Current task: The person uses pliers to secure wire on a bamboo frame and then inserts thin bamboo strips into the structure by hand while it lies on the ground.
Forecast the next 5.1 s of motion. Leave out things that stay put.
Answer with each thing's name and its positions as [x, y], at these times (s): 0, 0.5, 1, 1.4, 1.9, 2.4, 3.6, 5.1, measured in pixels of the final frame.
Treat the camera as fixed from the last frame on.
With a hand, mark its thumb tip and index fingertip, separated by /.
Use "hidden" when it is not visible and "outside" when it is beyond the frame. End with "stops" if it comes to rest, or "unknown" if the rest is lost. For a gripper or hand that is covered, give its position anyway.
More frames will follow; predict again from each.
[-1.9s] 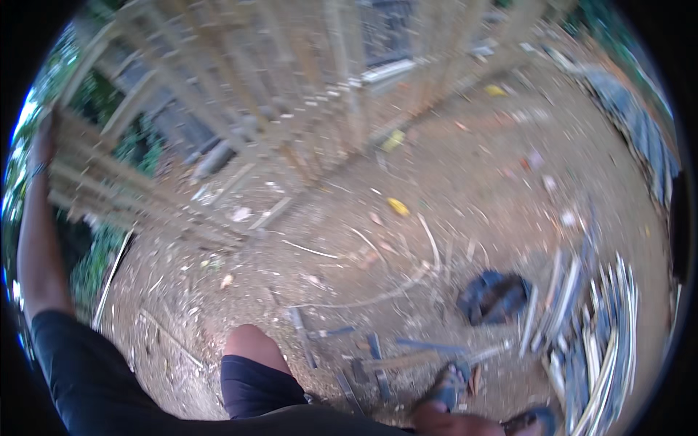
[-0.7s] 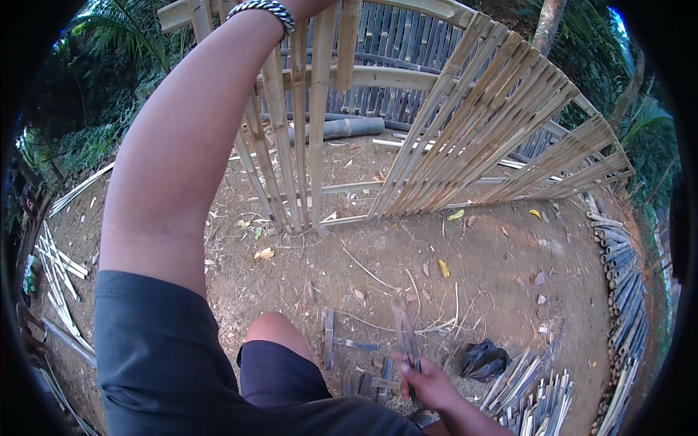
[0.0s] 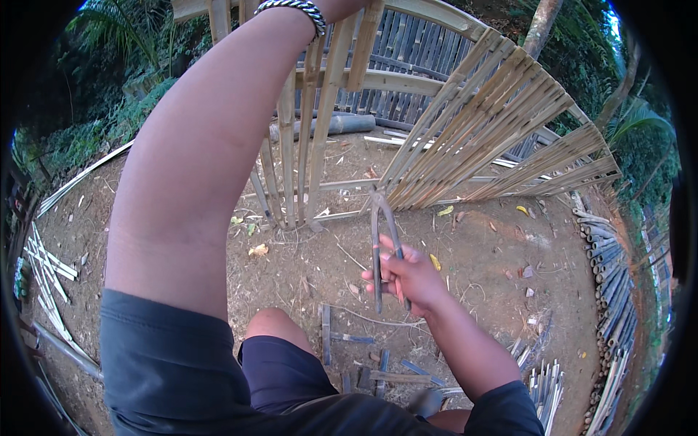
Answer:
slatted bamboo fence panel: [458, 136] [465, 126] [475, 128] [473, 132] [474, 135] [474, 132] [463, 132] [422, 155]
metal pliers: [385, 242] [404, 137] [406, 128] [395, 133] [402, 134] [404, 130] [393, 214] [431, 123]
right hand: [383, 256]/[378, 242] [425, 137]/[392, 117] [418, 123]/[398, 114] [399, 131]/[386, 129] [402, 114]/[395, 128] [405, 112]/[393, 123] [386, 220]/[384, 200] [438, 119]/[433, 102]

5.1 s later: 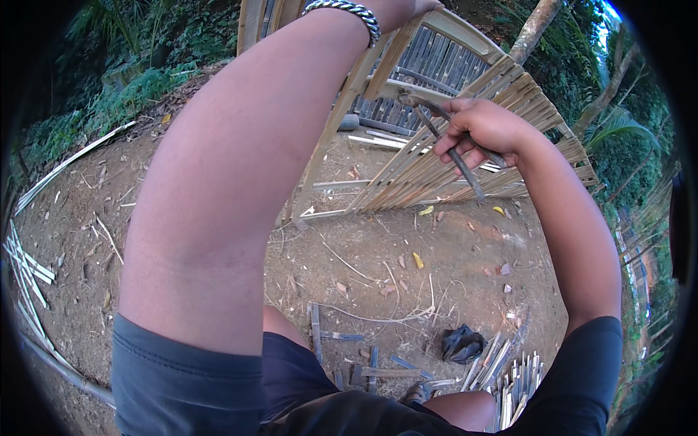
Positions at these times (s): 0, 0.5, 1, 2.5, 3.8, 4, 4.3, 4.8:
slatted bamboo fence panel: [436, 163] [424, 167] [452, 151] [465, 158] [453, 152] stops
metal pliers: [442, 133] [432, 134] [407, 135] [416, 156] [394, 125] [386, 117] [385, 116] [389, 111]
left hand: [437, 7]/outside [435, 9]/[381, 0] [435, 3]/outside [439, 7]/outside [441, 1]/outside outside outside outside
right hand: [452, 131]/[442, 112] [433, 138]/[428, 123] [405, 157]/[415, 136] [412, 158]/[413, 142] [370, 127]/[387, 125] [359, 122]/[376, 120] [362, 129]/[374, 125] [366, 123]/[381, 118]

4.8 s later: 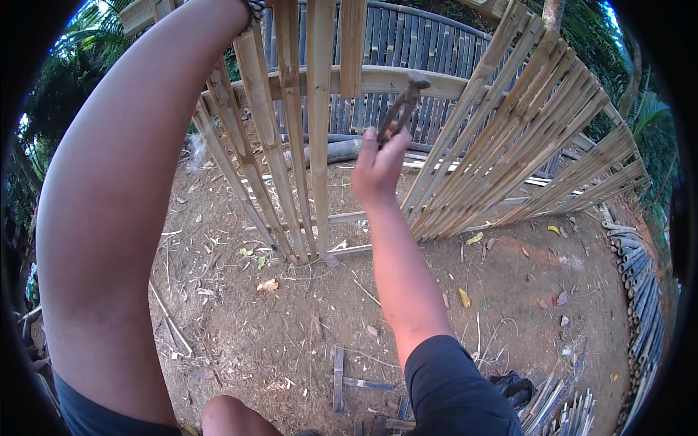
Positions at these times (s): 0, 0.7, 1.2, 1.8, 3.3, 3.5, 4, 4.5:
slatted bamboo fence panel: [480, 150] [485, 146] [479, 152] [487, 153] [495, 152] [497, 153] [492, 152] [503, 155]
metal pliers: [398, 116] [421, 183] [395, 129] [379, 115] [414, 207] [404, 118] [386, 178] [412, 143]
short bamboo slat: [352, 46] [353, 42] [350, 47] [353, 44] [353, 37] [352, 37] [350, 36] [367, 55]
right hand: [370, 136]/[389, 127] [390, 161]/[403, 147] [360, 139]/[389, 130] [364, 138]/[380, 129] [381, 173]/[399, 162] [377, 132]/[391, 128] [369, 186]/[383, 173] [396, 167]/[407, 161]

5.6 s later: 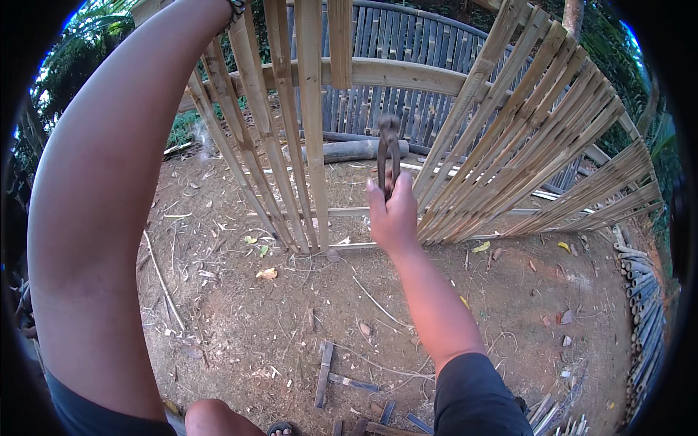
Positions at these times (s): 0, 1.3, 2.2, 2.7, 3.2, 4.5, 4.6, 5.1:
slatted bamboo fence panel: [485, 147] [477, 148] [471, 143] [484, 147] [486, 147] [505, 132] [527, 142] [537, 228]
metal pliers: [389, 161] [395, 156] [397, 145] [412, 157] [391, 103] [553, 346] [553, 346] hidden
short bamboo slat: [340, 40] [340, 46] [339, 44] [341, 38] [335, 37] [290, 37] [302, 48] [251, 270]
left hand: outside outside outside outside outside outside/[221, 11] [290, 5]/[227, 13] [255, 335]/[158, 233]
right hand: [370, 183]/[383, 181] [367, 162]/[384, 158] [366, 125]/[384, 119] [377, 141]/[390, 134] [376, 126]/[393, 122] [601, 228]/[579, 235] [609, 207]/[579, 213] unknown

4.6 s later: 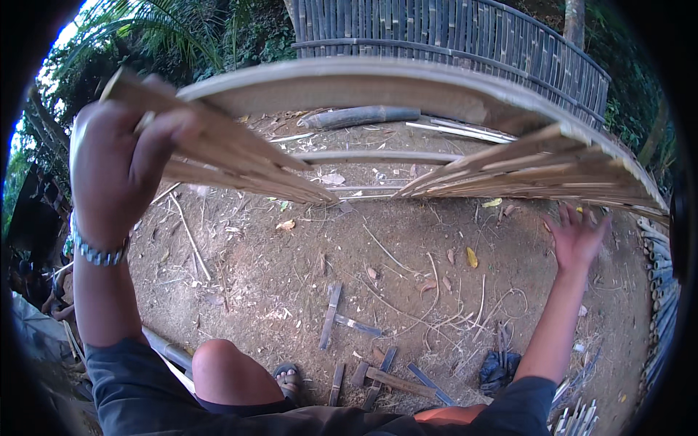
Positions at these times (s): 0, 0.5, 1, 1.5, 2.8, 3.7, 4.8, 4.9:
slatted bamboo fence panel: [469, 174] [489, 237] [451, 229] [447, 249] [434, 257] [436, 255] [421, 258] [421, 258]
short bamboo slat: [224, 125] [239, 283] [247, 272] [291, 291] [333, 318] [342, 314] [338, 310] [338, 310]
left hand: [189, 119]/[158, 104] [231, 324]/[176, 267] [265, 288]/[236, 251] [274, 314]/[280, 304] [311, 339]/[299, 325] [342, 342]/[333, 343] [328, 303]/[319, 294] [327, 293]/[319, 284]

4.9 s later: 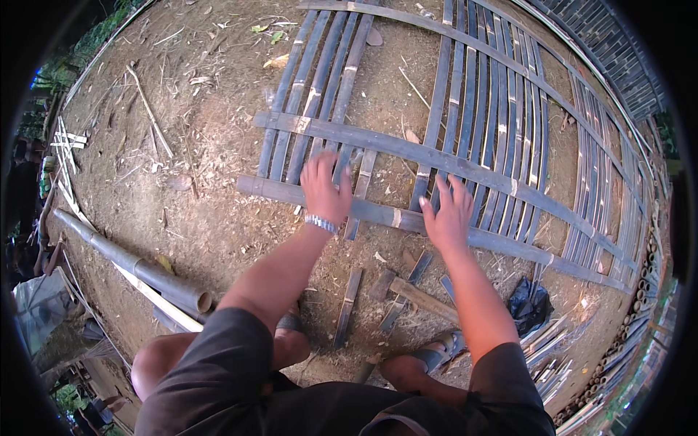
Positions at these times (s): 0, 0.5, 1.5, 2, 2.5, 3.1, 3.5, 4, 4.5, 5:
short bamboo strip with a node: [348, 305] [348, 305] [348, 305] [347, 299] [357, 294] [376, 233] [384, 217] [399, 286] [374, 312] [374, 312]
short flat bamboo strip: [342, 166] [342, 166] hidden hidden hidden [392, 188] [393, 179] [397, 183] [390, 174] [383, 166]
left hand: [346, 166]/[335, 151] [357, 110]/[350, 90] [365, 186]/[351, 169] [368, 178]/[349, 165] [369, 179]/[353, 167] stops
right hand: [425, 200]/[439, 176] [412, 133]/[419, 115] [409, 338]/[401, 327] [335, 342]/[333, 331] [358, 333]/[362, 316] [369, 273]/[381, 264] [384, 240]/[393, 231] [414, 310]/[417, 291] [388, 183]/[384, 178] [396, 177]/[394, 172]

